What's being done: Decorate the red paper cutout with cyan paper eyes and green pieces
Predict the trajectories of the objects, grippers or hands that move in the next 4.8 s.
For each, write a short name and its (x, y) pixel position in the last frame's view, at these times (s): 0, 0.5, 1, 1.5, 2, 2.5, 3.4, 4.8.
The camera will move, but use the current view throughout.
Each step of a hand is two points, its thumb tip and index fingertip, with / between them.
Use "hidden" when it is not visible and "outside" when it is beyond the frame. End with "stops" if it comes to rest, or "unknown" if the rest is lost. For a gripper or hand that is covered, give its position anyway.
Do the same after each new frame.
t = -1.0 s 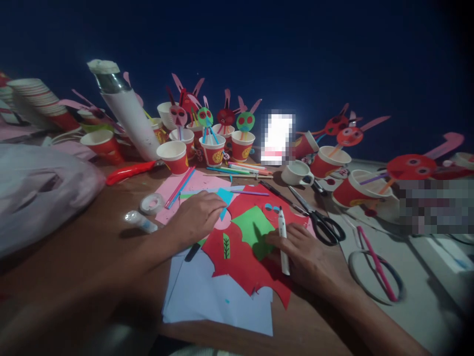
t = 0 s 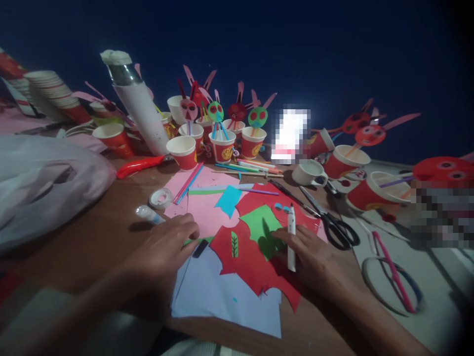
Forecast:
white marker pen: (291, 238) (286, 238) (325, 227) (343, 218) (333, 229) (331, 223) (306, 238) (283, 267)
large green paper piece: (263, 225) (262, 223) (278, 227) (251, 199) (265, 217) (261, 217) (269, 217) (269, 223)
small plain green paper leaf: hidden hidden hidden (299, 244) (299, 244) (299, 244) hidden (265, 287)
left hand: (197, 239)/(192, 245) (235, 231)/(233, 227) (250, 227)/(249, 204) (236, 201)/(230, 206) (246, 221)/(252, 222) (241, 217)/(234, 224) (257, 221)/(254, 216) (256, 281)/(258, 291)
right hand: (280, 249)/(273, 237) (281, 245)/(269, 237) (306, 227)/(305, 216) (318, 220)/(320, 213) (292, 249)/(308, 215) (313, 229)/(310, 223) (314, 252)/(290, 239) (265, 282)/(262, 273)

